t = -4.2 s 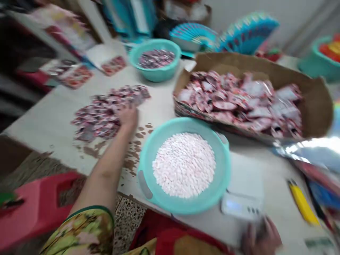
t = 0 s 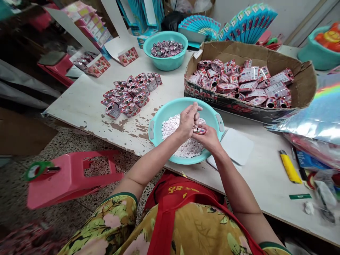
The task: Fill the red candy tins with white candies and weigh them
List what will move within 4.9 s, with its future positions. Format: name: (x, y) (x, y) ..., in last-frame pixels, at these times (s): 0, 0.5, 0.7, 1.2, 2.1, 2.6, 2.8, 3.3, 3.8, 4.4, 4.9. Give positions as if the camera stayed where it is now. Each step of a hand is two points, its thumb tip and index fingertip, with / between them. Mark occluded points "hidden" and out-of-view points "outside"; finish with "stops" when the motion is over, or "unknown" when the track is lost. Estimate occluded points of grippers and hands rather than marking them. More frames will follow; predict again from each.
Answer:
red candy tin: (200, 130) (221, 134) (241, 141) (239, 143) stops
red candy tin: hidden hidden hidden hidden (207, 139) (192, 126) (194, 125) (194, 126) (198, 128) (198, 126) (281, 152)
left hand: (198, 98)/(200, 110) (197, 110)/(194, 111) (208, 131)/(205, 124) (191, 149)/(190, 148) (180, 103)/(181, 113) (186, 98)/(184, 109) (189, 97)/(185, 111) (194, 100)/(191, 108) (202, 100)/(199, 108) (202, 104)/(202, 110) (227, 126)/(229, 124)
right hand: (190, 134)/(193, 131) (212, 138)/(215, 128) (232, 144)/(236, 135) (265, 109)/(265, 101) (200, 140)/(205, 128) (186, 131)/(188, 123) (188, 130)/(189, 123) (189, 131)/(191, 124) (189, 131)/(193, 126) (191, 129)/(194, 124) (264, 153)/(279, 146)

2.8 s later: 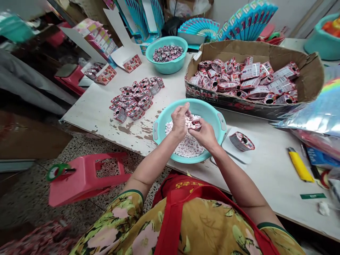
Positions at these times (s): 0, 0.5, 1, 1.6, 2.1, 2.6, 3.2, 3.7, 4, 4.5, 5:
red candy tin: (242, 142) (242, 142) (242, 142) (242, 142) (242, 142) (186, 83) (155, 107) stops
red candy tin: (195, 125) (196, 127) (200, 128) (200, 126) (282, 148) (248, 140) stops
red candy tin: hidden hidden hidden hidden hidden hidden (228, 84) (242, 117) (212, 130) (195, 131) (197, 130)
left hand: (189, 99)/(186, 112) (195, 102)/(192, 109) (201, 101)/(199, 109) (202, 105)/(202, 110) (229, 125)/(230, 123) (191, 88)/(185, 81) (178, 131)/(174, 122) (207, 149)/(200, 140) (196, 130)/(191, 128) (183, 104)/(184, 109) (193, 101)/(192, 111)
right hand: (190, 131)/(191, 123) (191, 131)/(193, 124) (191, 131)/(195, 126) (192, 129)/(195, 124) (266, 150)/(282, 143) (246, 141)/(254, 137) (234, 67)/(238, 79) (234, 124)/(237, 110) (206, 133)/(210, 125) (189, 136)/(190, 130) (191, 135)/(193, 130)

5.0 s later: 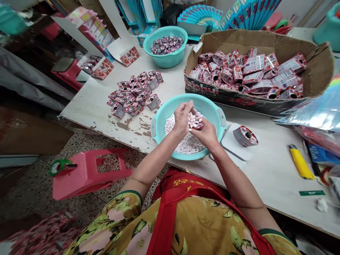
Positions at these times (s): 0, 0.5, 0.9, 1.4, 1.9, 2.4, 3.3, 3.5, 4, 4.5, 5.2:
red candy tin: (245, 136) (245, 136) (245, 136) (245, 136) (252, 140) (252, 138) (142, 111) (141, 114) stops
red candy tin: (197, 125) (197, 124) (198, 124) (200, 125) (314, 144) (269, 140) (246, 134) stops
red candy tin: hidden hidden hidden hidden hidden hidden hidden (280, 91) (257, 105) (198, 126) (196, 124)
left hand: (192, 95)/(191, 106) (195, 90)/(196, 106) (202, 90)/(202, 107) (211, 97)/(206, 111) (248, 144)/(249, 144) (255, 143)/(254, 138) (145, 113)/(141, 114) (160, 106)/(159, 109) (203, 141)/(200, 139) (189, 106)/(184, 109) (193, 98)/(190, 108)
right hand: (190, 131)/(192, 125) (189, 127)/(193, 121) (188, 125)/(192, 118) (189, 126)/(194, 120) (302, 141)/(329, 139) (261, 138)/(268, 136) (265, 74)/(276, 89) (281, 76)/(289, 86) (268, 102)/(255, 97) (196, 133)/(195, 123) (190, 130)/(191, 122)

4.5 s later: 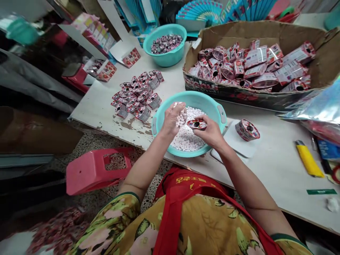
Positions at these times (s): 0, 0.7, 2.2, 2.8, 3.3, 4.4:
red candy tin: (197, 124) (195, 122) (200, 124) (208, 127) (220, 137) (290, 180)
left hand: (186, 104)/(182, 107) (191, 95)/(188, 106) (185, 82)/(188, 95) (206, 121)/(205, 123) (195, 102)/(189, 115) (247, 84)/(243, 99)
right hand: (195, 131)/(194, 120) (190, 128)/(190, 120) (195, 129)/(198, 120) (201, 130)/(203, 121) (214, 142)/(217, 131) (282, 177)/(296, 177)

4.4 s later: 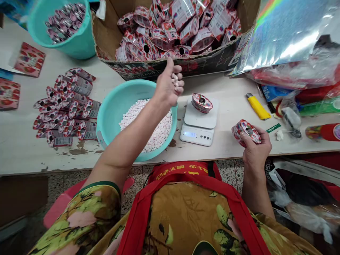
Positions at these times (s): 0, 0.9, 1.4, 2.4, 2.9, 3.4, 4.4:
red candy tin: (202, 103) (204, 105) (204, 104) (133, 105) (82, 106) (82, 106) hidden
red candy tin: (246, 133) (244, 132) (222, 111) (198, 109) (198, 109) (204, 110) (92, 85)
red candy tin: hidden hidden hidden hidden (245, 6) (262, 120) (200, 111)
left hand: (174, 50)/(179, 71) (203, 103)/(199, 103) (204, 105)/(205, 108) (90, 94)/(88, 105) (177, 107)/(176, 105) (204, 113)/(203, 107) (98, 78)/(102, 84)
right hand: (240, 133)/(251, 128) (238, 131)/(249, 126) (219, 113)/(230, 105) (169, 55)/(170, 55) (235, 11)/outside (257, 122)/(264, 117) (193, 118)/(199, 106)

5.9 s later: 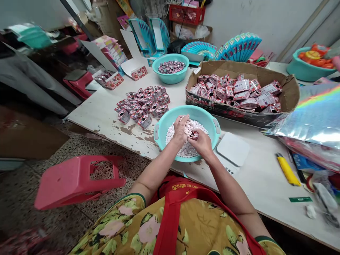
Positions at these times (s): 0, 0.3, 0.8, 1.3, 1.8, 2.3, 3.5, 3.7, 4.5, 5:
red candy tin: (194, 135) (196, 135) (200, 133) (201, 133) (201, 133) (203, 131) (235, 143) stops
red candy tin: hidden hidden hidden hidden hidden hidden hidden (265, 91) (191, 134) (191, 133)
left hand: (190, 116)/(186, 119) (192, 113)/(187, 119) (194, 107)/(192, 117) (199, 106)/(195, 117) (202, 103)/(200, 116) (194, 123)/(195, 123) (192, 146)/(189, 146) (189, 129)/(188, 128) (180, 108)/(181, 116) (186, 109)/(184, 118)
right hand: (188, 139)/(190, 134) (190, 138)/(192, 131) (192, 136)/(195, 130) (193, 137)/(196, 131) (193, 134)/(196, 129) (198, 135)/(199, 128) unknown

